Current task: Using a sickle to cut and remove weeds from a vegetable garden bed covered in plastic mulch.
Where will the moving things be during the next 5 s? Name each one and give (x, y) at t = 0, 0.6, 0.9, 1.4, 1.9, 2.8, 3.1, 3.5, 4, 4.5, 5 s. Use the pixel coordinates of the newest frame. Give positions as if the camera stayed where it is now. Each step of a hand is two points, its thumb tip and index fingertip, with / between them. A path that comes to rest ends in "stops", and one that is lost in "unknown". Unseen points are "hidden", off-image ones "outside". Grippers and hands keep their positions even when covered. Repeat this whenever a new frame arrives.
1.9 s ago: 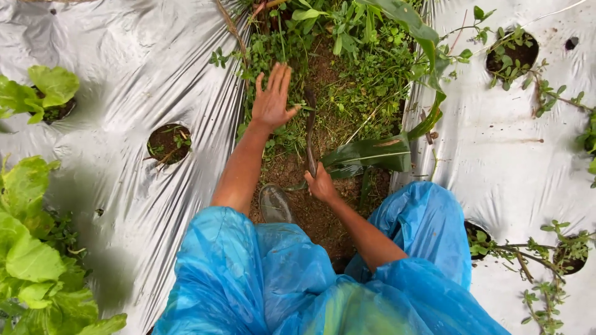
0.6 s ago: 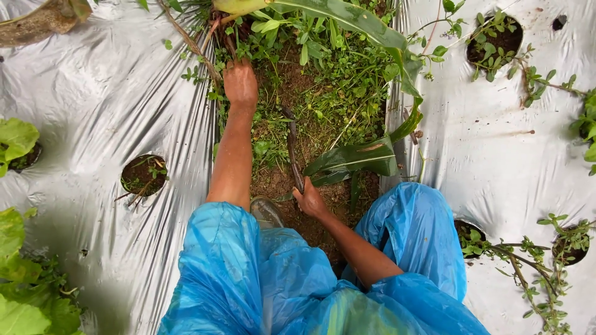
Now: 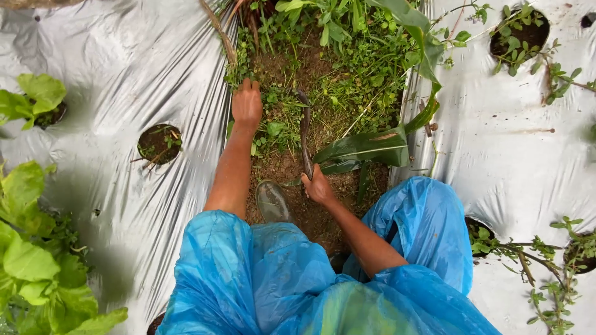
curved dark sickle: (304, 136) (305, 136) (305, 134) (304, 132) (321, 126) (294, 96) (305, 126) (300, 92) (328, 101) (308, 139) (301, 163)
clump of small green weeds: (276, 126) (276, 126) (276, 126) (276, 126) (276, 126) (274, 117) (275, 121) (274, 118) (277, 113) (278, 123) (277, 131)
left hand: (253, 92)/(254, 88) (247, 61)/(246, 38) (250, 58)/(244, 39) (252, 51)/(245, 49) (254, 90)/(255, 84) (266, 109)/(261, 102) (260, 112)/(255, 104) (262, 115)/(254, 104) (279, 121)/(263, 108) (281, 123)/(265, 106) (281, 124)/(265, 99)
right hand: (303, 174)/(314, 166) (302, 174)/(307, 175) (302, 174)/(308, 174) (303, 173)/(308, 173) (310, 170)/(315, 168) (300, 139)/(307, 133) (310, 172)/(317, 166) (298, 142)/(305, 138) (313, 149)/(319, 147) (302, 184)/(309, 180) (299, 198)/(306, 189)

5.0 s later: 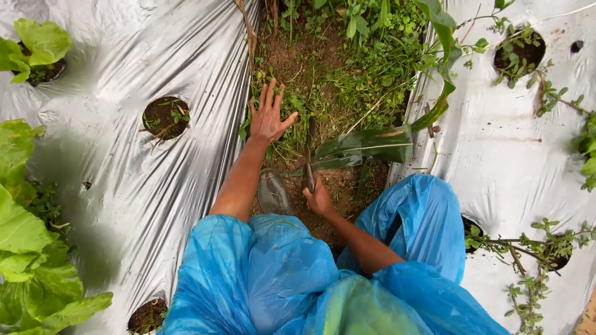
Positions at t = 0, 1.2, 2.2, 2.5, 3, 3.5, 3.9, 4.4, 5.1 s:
curved dark sickle: (309, 153) (322, 135) (316, 133) (326, 124) (316, 144) (317, 114) (358, 126) (360, 125) (355, 132)
clump of small green weeds: (287, 119) (292, 117) (290, 114) (290, 116) (288, 117) (279, 88) stops
left hand: (297, 110)/(283, 83) (296, 112)/(284, 93) (299, 126)/(285, 97) (301, 133)/(284, 98) (299, 127)/(282, 96) (299, 86)/(286, 61) (323, 121)/(332, 112) (311, 120)/(320, 123) (311, 116)/(321, 116)
right hand: (305, 187)/(311, 180) (306, 175)/(309, 174) (310, 175)/(316, 169) (327, 160)/(331, 158) (317, 175)/(322, 171) (315, 145)/(318, 139) (340, 163)/(347, 161) (339, 162)/(344, 158) (329, 168)/(331, 167)

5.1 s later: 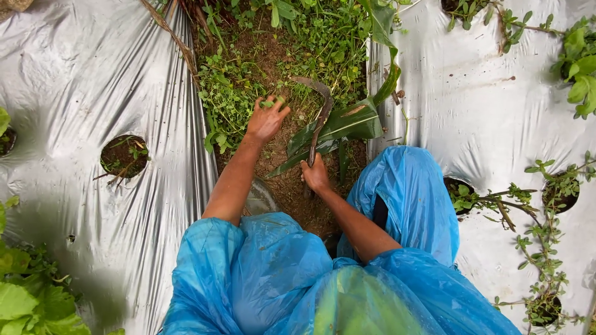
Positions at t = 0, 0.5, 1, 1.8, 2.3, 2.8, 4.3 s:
curved dark sickle: (321, 119) (339, 110) (326, 113) (289, 154) (332, 81) (283, 118) (301, 104)
clump of small green weeds: (227, 97) (227, 97) (227, 97) (227, 97) (236, 103) (238, 105) (245, 113)
left hand: (273, 115)/(283, 112) (274, 100)/(274, 98) (252, 99)/(252, 97) (248, 116)/(245, 117) (238, 121)/(238, 121) (241, 124)/(240, 124) (204, 52)/(207, 39)
right hand: (304, 162)/(307, 160) (305, 149)/(307, 148) (300, 157)/(303, 155) (283, 187)/(285, 182) (293, 120)/(297, 118) (283, 156)/(286, 160) (296, 150)/(300, 152)

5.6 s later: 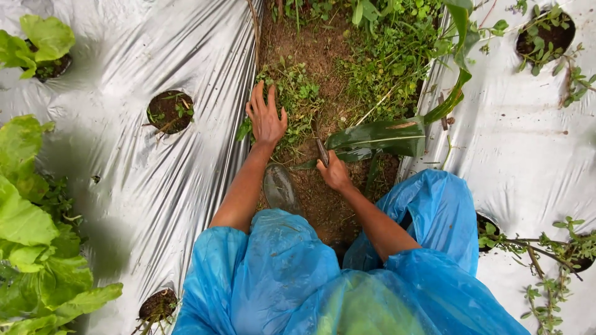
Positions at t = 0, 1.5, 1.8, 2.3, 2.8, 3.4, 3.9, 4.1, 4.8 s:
curved dark sickle: (319, 141) (340, 133) (337, 128) (336, 143) (383, 131) (414, 191) (404, 191) stops
broad dark green corn leaf piece: (377, 139) (377, 139) (381, 141) (421, 112) (376, 120) stops
clump of small green weeds: (289, 100) (288, 130) stops
left hand: (281, 107)/(273, 87) (386, 107)/(408, 97) (386, 131)/(403, 130) (389, 48)/(399, 37) (339, 82)/(349, 83) (373, 165)/(379, 164) (379, 151)/(379, 160) (373, 168)/(378, 177) (381, 167)/(380, 176)
right hand: (318, 160)/(323, 160) (331, 138)/(338, 143) (333, 133)/(341, 136) (327, 149)/(336, 149) (353, 161)/(357, 164) (372, 210)/(377, 213) (364, 211)/(369, 214) stops

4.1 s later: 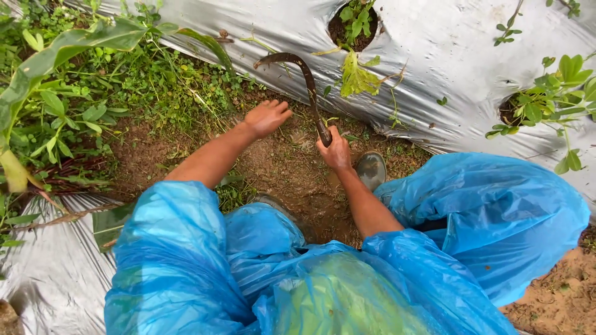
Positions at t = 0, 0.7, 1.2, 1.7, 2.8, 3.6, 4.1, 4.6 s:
curved dark sickle: (311, 89) (314, 90) (311, 90) (311, 97) (269, 82) (272, 84) (254, 100) (264, 94)
left hand: (278, 120)/(288, 116) (277, 114)/(288, 114) (269, 121)/(282, 119) (277, 122)/(287, 121) (208, 121)/(208, 125) (234, 108)/(229, 100) (206, 120)/(204, 122) (179, 129)/(179, 131)
right hand: (319, 139)/(325, 134) (323, 138)/(328, 136) (322, 140)/(327, 137) (324, 143)/(328, 140) (283, 136)/(288, 132) (298, 137)/(301, 130) (284, 143)/(287, 135) (289, 145)/(293, 137)

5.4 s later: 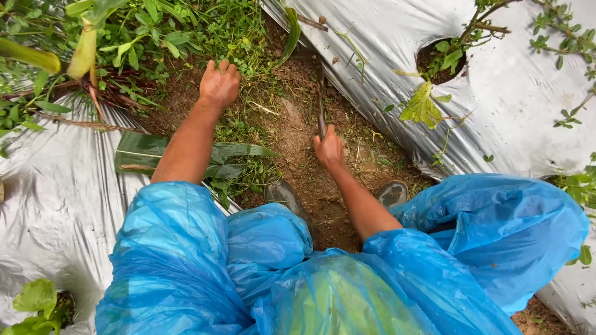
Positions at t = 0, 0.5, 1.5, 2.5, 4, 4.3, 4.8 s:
curved dark sickle: (320, 95) (316, 105) (311, 109) (314, 121) (319, 62) (293, 118) (293, 112)
left hand: (233, 86)/(234, 79) (193, 81)/(191, 74) (263, 88)/(263, 82) (249, 109)/(240, 106) (251, 93)/(241, 87) (244, 89)/(240, 84) (237, 90)/(235, 90)
right hand: (320, 140)/(324, 136) (312, 143)/(316, 138) (303, 147)/(311, 142) (303, 165)/(308, 165) (299, 117)/(305, 116) (291, 163)/(297, 159) (292, 160)/(295, 157)

